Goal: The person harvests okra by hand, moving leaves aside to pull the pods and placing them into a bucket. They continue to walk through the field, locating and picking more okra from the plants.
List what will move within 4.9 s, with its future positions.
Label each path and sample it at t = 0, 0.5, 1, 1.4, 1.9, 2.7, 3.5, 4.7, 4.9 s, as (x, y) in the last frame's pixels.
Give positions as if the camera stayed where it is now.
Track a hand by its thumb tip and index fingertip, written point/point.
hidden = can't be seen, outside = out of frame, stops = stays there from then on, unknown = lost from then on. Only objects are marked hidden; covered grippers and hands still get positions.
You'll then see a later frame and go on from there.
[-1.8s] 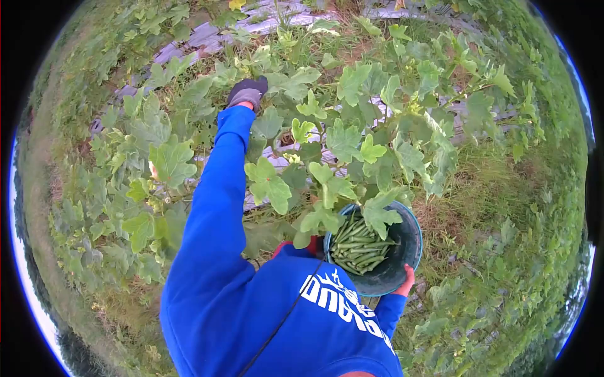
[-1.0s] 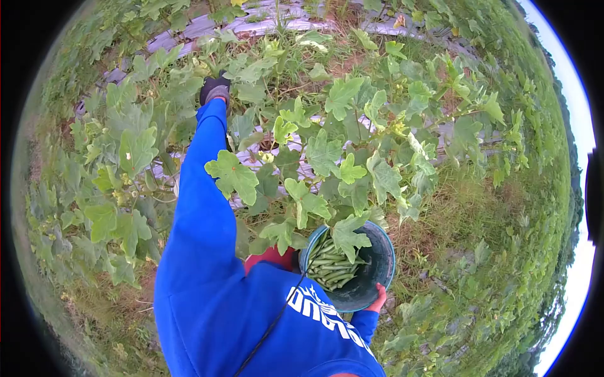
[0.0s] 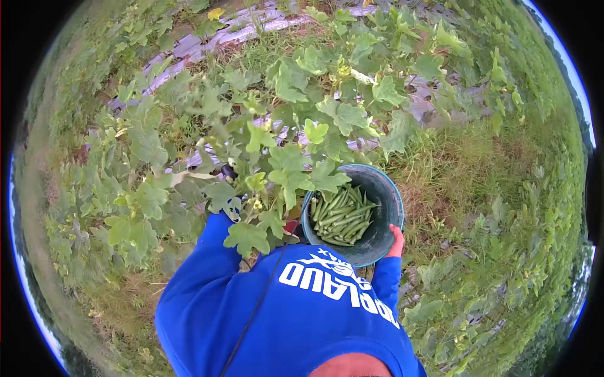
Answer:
left hand: (237, 169)/(241, 170) (274, 202)/(275, 203) (265, 60)/(255, 57) (267, 33)/(253, 29) (275, 34)/(262, 32) (270, 68)/(273, 75) (236, 180)/(240, 179) (138, 144)/(130, 153) (141, 150)/(137, 157)

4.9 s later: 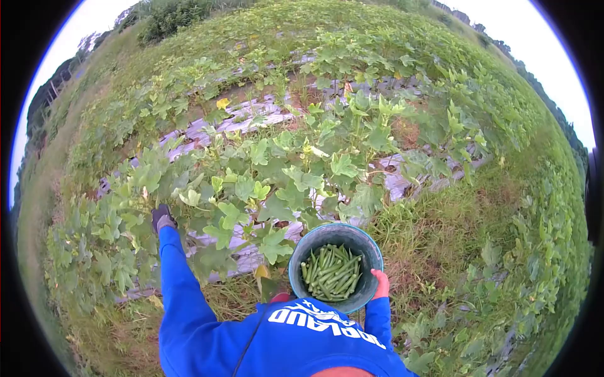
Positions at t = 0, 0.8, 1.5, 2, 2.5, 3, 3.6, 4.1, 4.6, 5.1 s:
teal plastic bucket: (336, 269) (354, 277) (389, 270) (409, 242) (414, 220) (423, 209) (433, 199) (430, 200) (425, 211) (441, 208)
left hand: (164, 205)/(158, 211) (263, 277)/(272, 282) (385, 234)/(383, 233) (358, 120)/(343, 123) (313, 130)/(315, 136) (330, 160)/(338, 163) (452, 159)/(447, 162) (406, 93)/(404, 98) (365, 110)/(363, 113) (410, 152)/(405, 154)
right hand: (376, 272)/(375, 272) (394, 278)/(392, 274) (425, 279)/(420, 274) (439, 254)/(434, 254) (446, 230)/(441, 230) (453, 215)/(448, 215) (459, 196)/(455, 197) (457, 197)/(453, 198) (452, 216)/(449, 217) (465, 216)/(461, 218)

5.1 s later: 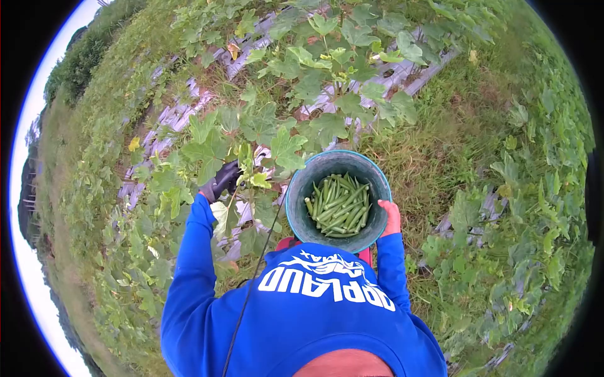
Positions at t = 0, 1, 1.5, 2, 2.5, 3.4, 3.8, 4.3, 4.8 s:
teal plastic bucket: (339, 202) (400, 184) (404, 179) (434, 156) (461, 120) (478, 81) (487, 75) (491, 71) (485, 69)
green okra pod: hidden (302, 191) (447, 174) hidden hidden hidden hidden hidden hidden
green okra pod: hidden hidden hidden hidden hidden (408, 75) (488, 34) hidden hidden
left hand: (238, 173)/(245, 168) (294, 218)/(289, 225) (406, 158)/(402, 150) (353, 22)/(354, 29) (327, 22)/(318, 22) (405, 73)/(409, 76) (492, 38)/(489, 39) (493, 23)/(491, 24) outside
right hand: (383, 203)/(383, 200) (438, 191)/(435, 187) (443, 184)/(439, 179) (467, 169)/(464, 168) (490, 132)/(488, 134) (498, 87)/(494, 89) (503, 79)/(500, 80) (508, 75)/(505, 76) (502, 73)/(499, 73)

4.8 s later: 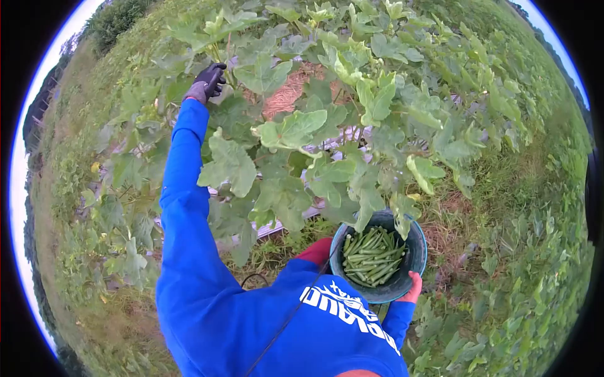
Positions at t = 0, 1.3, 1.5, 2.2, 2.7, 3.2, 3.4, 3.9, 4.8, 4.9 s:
teal plastic bucket: (378, 255) (417, 209) (423, 201) (435, 208) (432, 191) (429, 179) (428, 177) (432, 193) (458, 201) (460, 200)
green okra pod: hidden (241, 135) (423, 67) hidden hidden hidden hidden hidden hidden hidden
left hand: (222, 70)/(225, 68) (234, 134)/(245, 146) (437, 121)/(426, 135) outside/(293, 7) (307, 71)/(305, 71) (323, 69)/(320, 68) (324, 65)/(317, 61) (315, 41)/(308, 45) (326, 97)/(332, 105) (327, 111)/(333, 120)
right hand: (414, 275)/(410, 271) (454, 215)/(448, 212) (461, 216)/(456, 211) (468, 218)/(461, 215) (474, 198)/(461, 195) (468, 186)/(455, 185) (467, 185)/(454, 183) (470, 211)/(464, 211) (485, 222)/(481, 221) (487, 222)/(483, 220)

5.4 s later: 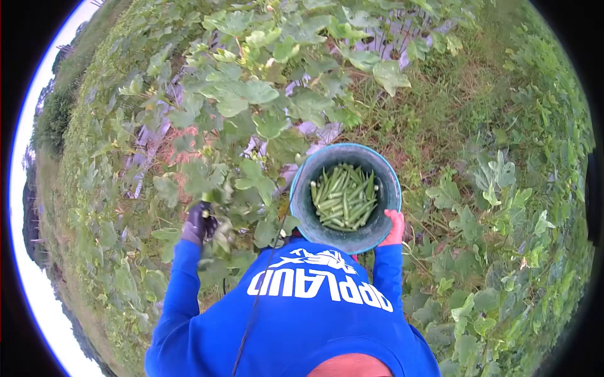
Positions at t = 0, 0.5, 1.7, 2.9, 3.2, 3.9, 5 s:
teal plastic bucket: (345, 199) (364, 179) (383, 112) (388, 79) (400, 70) (456, 62) (477, 45)
green okra pod: (206, 205) (383, 168) hidden hidden hidden hidden hidden
left hand: (204, 204)/(210, 211) (317, 159)/(318, 155) (242, 17)/(239, 22) (234, 33)/(238, 39) (256, 45)/(265, 51) (454, 2)/(449, 5) outside
right hand: (390, 213)/(391, 207) (410, 190)/(410, 183) (417, 123)/(416, 126) (428, 89)/(427, 91) (441, 88)/(440, 88) (489, 76)/(485, 77) (501, 54)/(498, 56)

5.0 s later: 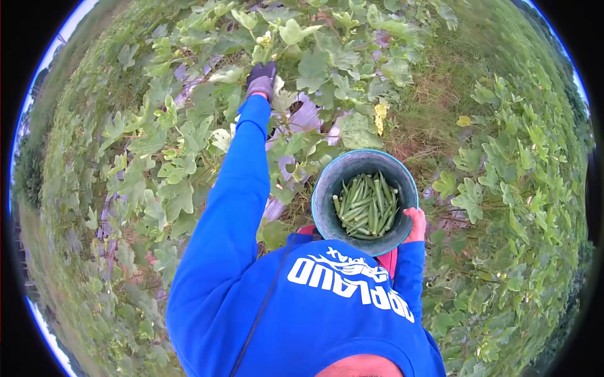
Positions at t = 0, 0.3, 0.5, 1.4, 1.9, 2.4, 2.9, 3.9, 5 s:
teal plastic bucket: (365, 203) (381, 181) (393, 172) (371, 171) (359, 145) (354, 152) (353, 149) (350, 157) (352, 148)
green okra pod: hidden (262, 87) (258, 114) hidden hidden hidden hidden hidden hidden
left hand: (272, 62)/(260, 65) (257, 83)/(262, 84) (261, 119)/(274, 117) (329, 157)/(340, 163) (182, 200)/(194, 199) (172, 194)/(169, 195) (221, 193)/(221, 203) (255, 228)/(261, 222) (193, 225)/(200, 219)
right hand: (410, 211)/(411, 203) (425, 187)/(423, 182) (435, 168)/(431, 165) (406, 144)/(401, 145) (395, 119)/(384, 122) (387, 125)/(375, 129) (385, 125)/(374, 130) (379, 125)/(366, 130) (384, 125)/(373, 128)

